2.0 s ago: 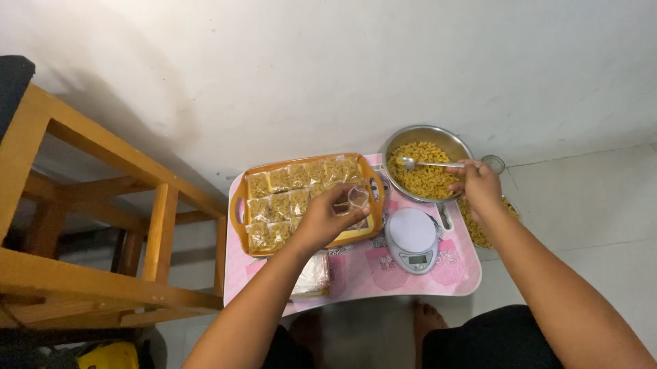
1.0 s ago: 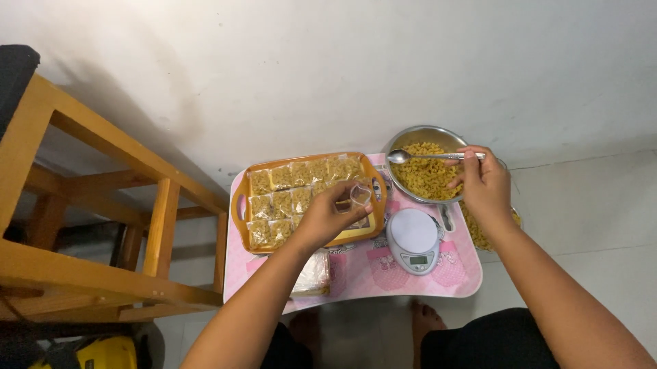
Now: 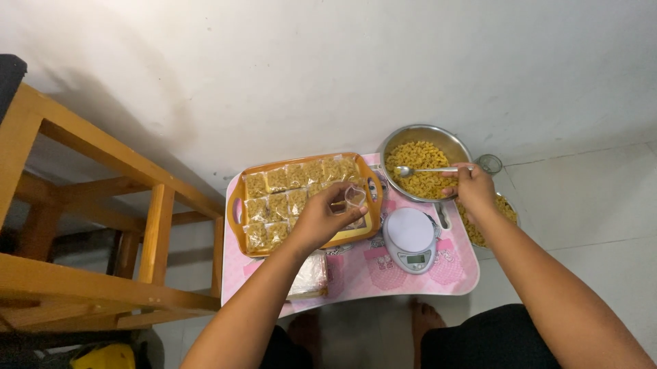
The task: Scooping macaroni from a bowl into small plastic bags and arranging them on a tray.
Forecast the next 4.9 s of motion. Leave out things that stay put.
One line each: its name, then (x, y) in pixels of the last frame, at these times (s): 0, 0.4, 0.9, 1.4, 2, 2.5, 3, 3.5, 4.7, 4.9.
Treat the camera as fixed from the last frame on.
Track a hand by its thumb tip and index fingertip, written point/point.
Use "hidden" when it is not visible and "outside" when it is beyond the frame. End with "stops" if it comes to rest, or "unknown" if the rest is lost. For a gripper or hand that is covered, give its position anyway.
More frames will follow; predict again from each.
long metal spoon: (431, 170) (432, 161) (405, 180) (439, 161) (431, 169) (432, 168) (430, 169) (436, 163) (434, 166) (429, 168)
right hand: (463, 169)/(454, 167) (472, 161)/(462, 159) (444, 169)/(431, 169) (469, 161)/(459, 161) (460, 168)/(450, 165) (462, 168)/(454, 165) (461, 169)/(451, 166) (472, 162)/(462, 160) (453, 165)/(446, 165) (452, 168)/(443, 167)

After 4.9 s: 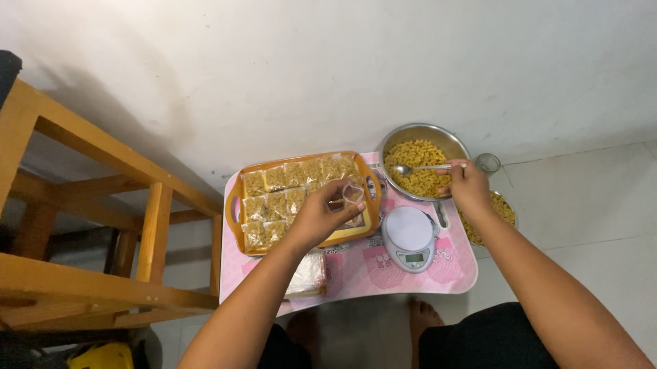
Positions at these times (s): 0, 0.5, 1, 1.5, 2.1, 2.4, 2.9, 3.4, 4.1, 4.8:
long metal spoon: (428, 167) (429, 171) (435, 160) (402, 177) (434, 166) stops
right hand: (451, 167)/(442, 166) (461, 167)/(453, 167) (475, 160)/(464, 156) (439, 166)/(426, 168) (459, 165)/(451, 166) (448, 169)/(437, 168) (463, 168)/(455, 166) (458, 166)/(449, 165) (457, 167)/(448, 165) (462, 165)/(452, 164)

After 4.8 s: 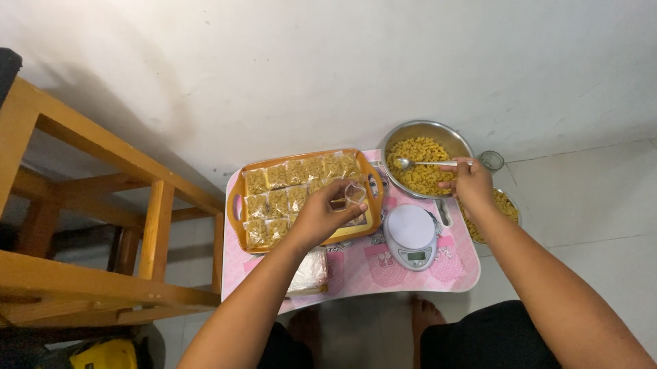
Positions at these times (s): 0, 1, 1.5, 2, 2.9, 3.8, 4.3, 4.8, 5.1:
right hand: (464, 163)/(455, 161) (475, 152)/(461, 150) (458, 156)/(442, 157) (452, 164)/(443, 165) (474, 160)/(463, 157) (460, 153)/(448, 152) (457, 164)/(449, 164) (460, 168)/(450, 166) (462, 166)/(453, 165)

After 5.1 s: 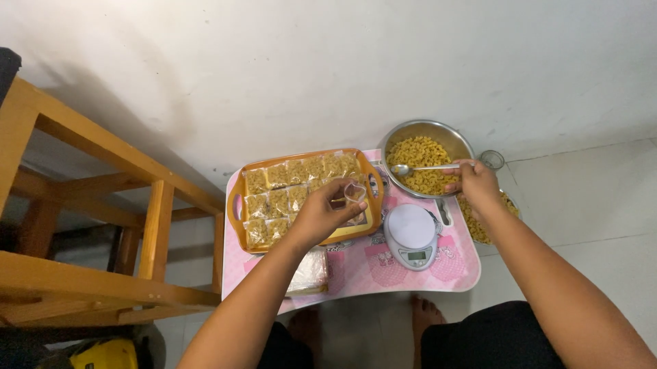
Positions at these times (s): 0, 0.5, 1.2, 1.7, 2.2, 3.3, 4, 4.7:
long metal spoon: (429, 168) (426, 159) (447, 160) (436, 171) (442, 165) (429, 151) (430, 167) (435, 163)
right hand: (464, 164)/(455, 163) (469, 153)/(454, 152) (478, 156)/(468, 158) (465, 166)/(455, 164) (477, 163)/(466, 161) (464, 150)/(449, 148) (456, 166)/(445, 165) (471, 162)/(460, 160)

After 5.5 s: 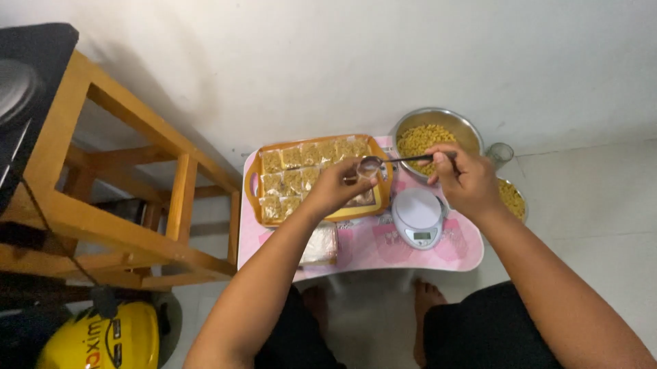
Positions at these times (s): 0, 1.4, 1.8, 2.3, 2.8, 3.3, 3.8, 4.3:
long metal spoon: (408, 159) (479, 130) (473, 139) (456, 163) (455, 157) (423, 166) (414, 160) (449, 150)
small clear plastic bag: (365, 172) (357, 181) (358, 175) (353, 186) (351, 184) (355, 185) (349, 188) (344, 192)
left hand: (376, 188)/(368, 165) (369, 192)/(360, 167) (366, 190)/(356, 163) (362, 202)/(356, 176) (359, 200)/(353, 176) (362, 201)/(356, 178) (353, 193)/(350, 172) (347, 191)/(345, 173)
right hand: (438, 154)/(427, 154) (523, 142)/(511, 130) (507, 138)/(496, 135) (487, 161)/(476, 161) (490, 158)/(478, 157) (462, 161)/(449, 161) (456, 164)/(443, 161) (492, 153)/(482, 150)

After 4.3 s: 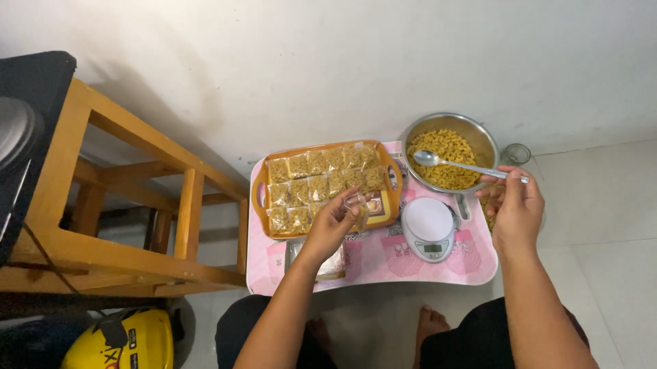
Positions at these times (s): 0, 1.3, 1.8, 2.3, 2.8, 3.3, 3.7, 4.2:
small clear plastic bag: (356, 212) (435, 213) (431, 217) (431, 213) (431, 213) (431, 213) (430, 213) (428, 207)
left hand: (359, 211)/(358, 190) (425, 192)/(437, 183) (427, 206)/(423, 202) (408, 195)/(402, 188) (402, 194)/(396, 186) (410, 194)/(400, 186) (418, 201)/(408, 185) (422, 205)/(420, 185)
right hand: (516, 173)/(505, 168) (440, 204)/(441, 200) (438, 207)/(438, 205) (456, 204)/(451, 205) (458, 202)/(455, 207) (455, 202)/(453, 210) (450, 202)/(452, 211) (439, 204)/(439, 192)

